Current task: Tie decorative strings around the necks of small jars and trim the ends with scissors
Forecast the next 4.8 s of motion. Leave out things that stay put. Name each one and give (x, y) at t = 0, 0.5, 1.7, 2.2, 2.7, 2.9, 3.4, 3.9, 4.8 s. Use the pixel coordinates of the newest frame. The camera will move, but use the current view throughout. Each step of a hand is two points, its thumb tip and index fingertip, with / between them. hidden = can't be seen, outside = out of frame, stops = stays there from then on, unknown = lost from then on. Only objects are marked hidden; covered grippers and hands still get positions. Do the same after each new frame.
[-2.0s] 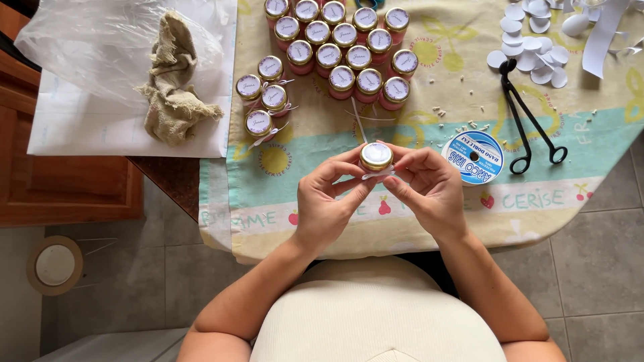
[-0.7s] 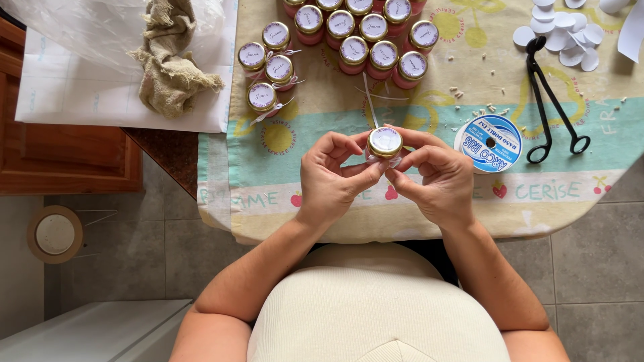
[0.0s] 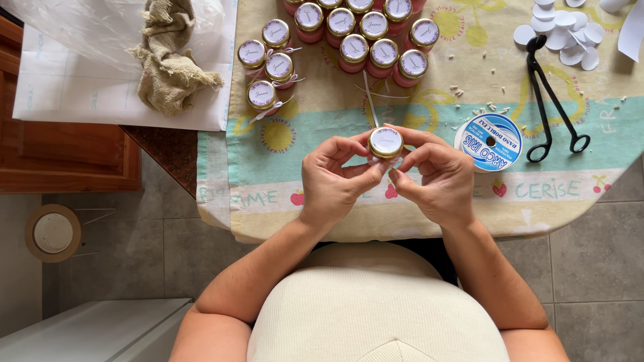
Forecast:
small pink jar with gold lid: (385, 144) (387, 139) (389, 144) (383, 144) (317, 102) (320, 80) (300, 51) stops
small pink jar with gold lid: (411, 67) (411, 67) (411, 67) (411, 67) (411, 67) (411, 67) (411, 67) (416, 63) (522, 90)
left hand: (390, 165)/(369, 158) (382, 158)/(370, 154) (382, 160)/(365, 141) (379, 157)/(361, 129) (239, 123)/(218, 106) (262, 116)/(245, 77) (298, 112)/(297, 54) (345, 127)/(357, 83) (427, 92)/(432, 99)
right hand: (385, 172)/(397, 170) (387, 164)/(404, 136) (385, 167)/(401, 133) (383, 168)/(396, 129) (315, 123)/(309, 85) (328, 97)/(310, 58) (308, 72)/(298, 30) (408, 81)/(434, 57) (493, 93)/(532, 64)

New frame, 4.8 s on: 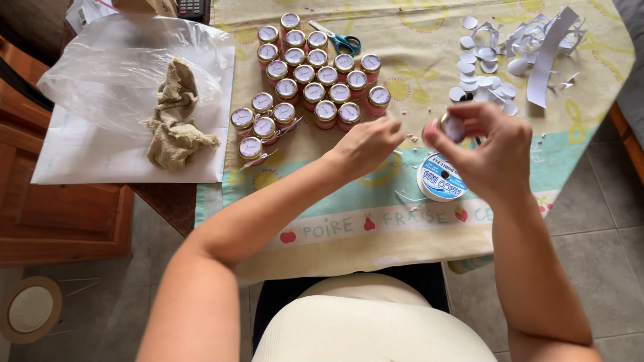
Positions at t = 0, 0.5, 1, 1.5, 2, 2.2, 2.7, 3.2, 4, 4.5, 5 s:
small pink jar with gold lid: (446, 129) (335, 199) (334, 197) (334, 197) (359, 196) (356, 192) stops
ribbon spool with blue label: (443, 178) (443, 178) (443, 178) (443, 178) (443, 178) (440, 172) (437, 168) (442, 171) (442, 167) (442, 167) (424, 166)
length of thin white ribbon: hidden hidden hidden hidden (402, 192) (439, 200) (490, 182) (549, 161) (387, 208) (381, 207) (377, 206)
left hand: (386, 139)/(390, 143) (331, 127)/(349, 118) (325, 136)/(348, 120) (337, 195)/(342, 162) (358, 213)/(372, 183) (356, 209)/(367, 180) (354, 177)/(356, 147) (351, 166)/(354, 148) (362, 140)/(367, 136) (457, 209)/(471, 209) (427, 161)/(437, 157)
right hand: (425, 132)/(447, 110) (326, 198)/(325, 162) (333, 169)/(344, 147) (392, 150)/(404, 119) (418, 198)/(414, 187) (449, 214)/(442, 208) (430, 115)/(422, 109) (629, 216)/(618, 228) (432, 234)/(417, 218) (501, 179)/(517, 151) (487, 179)/(502, 162)

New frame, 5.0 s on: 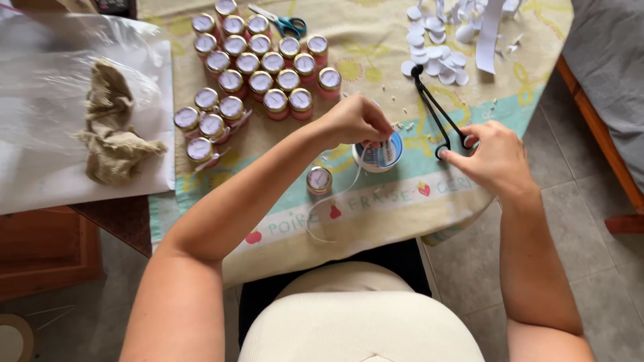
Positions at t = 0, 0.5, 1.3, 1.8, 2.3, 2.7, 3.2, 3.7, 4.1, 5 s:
ribbon spool with blue label: (377, 149) (374, 141) (374, 141) (384, 137) (388, 138) stops
black wick trimmer scissors: (439, 114) (437, 113) (435, 111) (434, 111) (458, 144) (418, 193) (418, 189) (449, 133) (441, 139) (441, 139)
length of thin white ribbon: (337, 195) (337, 194) (344, 203) (355, 196) (336, 215) (338, 215) (341, 211) (339, 181) (302, 173) (338, 188)
left hand: (384, 142)/(393, 137) (408, 102)/(407, 92) (372, 164)/(368, 156) (372, 141)/(377, 141) (367, 148)/(374, 140) (367, 168)/(385, 144) (367, 164)/(383, 137) (348, 111)/(341, 72) (269, 105)/(245, 86) (296, 202)/(297, 201)
right hand: (444, 153)/(457, 134) (468, 145)/(466, 141) (376, 130)/(376, 148) (453, 151)/(459, 130) (483, 172)/(480, 168) (456, 220)/(431, 222) (448, 223)/(446, 216) (462, 168)/(482, 136) (321, 196)/(330, 167) (356, 199)/(353, 197)

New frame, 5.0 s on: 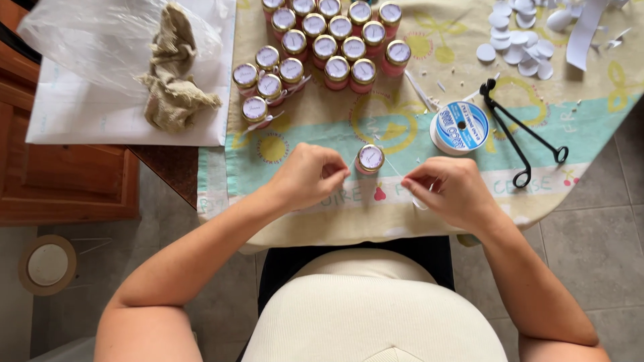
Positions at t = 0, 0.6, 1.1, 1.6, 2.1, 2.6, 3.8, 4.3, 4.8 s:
small pink jar with gold lid: (369, 160) (369, 160) (369, 160) (369, 160) (369, 160) (368, 166) (368, 174) (369, 171) (364, 167)
length of thin white ribbon: (390, 169) (365, 196) (367, 189) (373, 194) (367, 198) (368, 173) hidden (377, 169) (364, 169)
left hand: (344, 176)/(345, 176) (376, 206)/(376, 210) (369, 225)/(372, 221) (362, 212)/(380, 193) (362, 204)/(361, 183) (334, 178)/(340, 180) (376, 192)/(386, 167) (380, 176)/(377, 161) (335, 172)/(334, 172)
right hand: (409, 183)/(407, 181) (378, 188)/(378, 196) (379, 202)/(372, 202) (375, 201)/(378, 206) (378, 192)/(381, 196) (407, 163)/(406, 169) (394, 162)/(399, 176) (379, 160)/(379, 165) (395, 166)/(396, 172)

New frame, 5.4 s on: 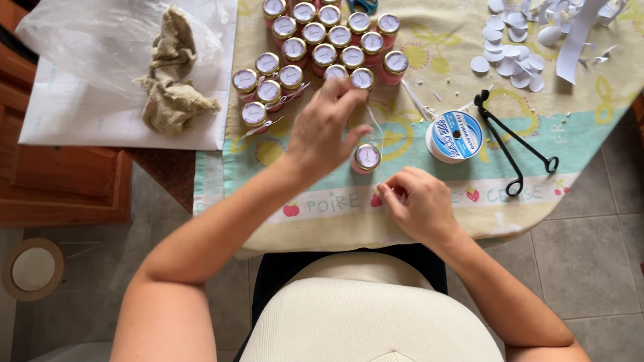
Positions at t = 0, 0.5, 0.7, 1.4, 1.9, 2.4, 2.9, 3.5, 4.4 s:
small pink jar with gold lid: (365, 159) (365, 159) (365, 159) (367, 159) (370, 162) (368, 164) (371, 170) stops
length of thin white ribbon: (378, 141) (379, 155) (375, 163) (375, 155) (374, 154) (369, 156) (374, 161) stops
left hand: (367, 129)/(362, 102) (359, 167)/(343, 162) (358, 175)/(352, 171) (367, 157)/(373, 156) (376, 159)/(379, 152) (364, 152)/(359, 152) (366, 165)/(368, 172) (358, 164)/(354, 162) (371, 157)/(377, 156)
right hand: (381, 186)/(386, 195) (389, 166)/(382, 156) (393, 162)/(392, 161) (382, 162)/(380, 159) (370, 157)/(370, 153) (371, 165)/(371, 165) (376, 160)/(371, 159) (378, 161)/(376, 161) (369, 165)/(365, 157)

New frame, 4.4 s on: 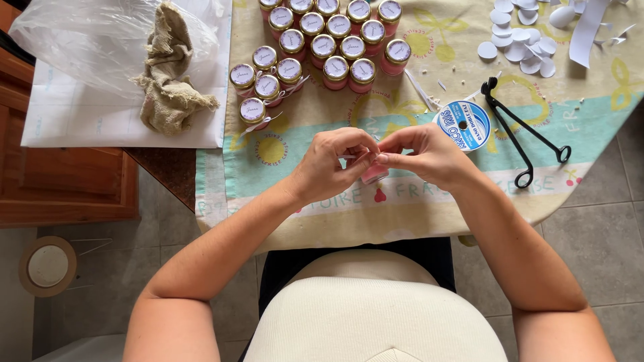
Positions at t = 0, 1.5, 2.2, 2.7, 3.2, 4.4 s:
small pink jar with gold lid: (373, 169) (371, 179) (372, 181) (374, 181) (373, 181) (373, 186)
length of thin white ribbon: (375, 158) (370, 164) (371, 165) (373, 165) (368, 166) (376, 185)
left hand: (373, 154)/(379, 154) (358, 169)/(357, 175) (365, 175)/(369, 177) (366, 174)/(363, 181) (366, 172)/(367, 166) (368, 176)/(383, 182)
right hand: (371, 162)/(367, 154) (373, 167)/(372, 166) (373, 168)/(370, 167) (373, 167)/(375, 169) (376, 169)/(372, 169) (371, 176)/(368, 180)

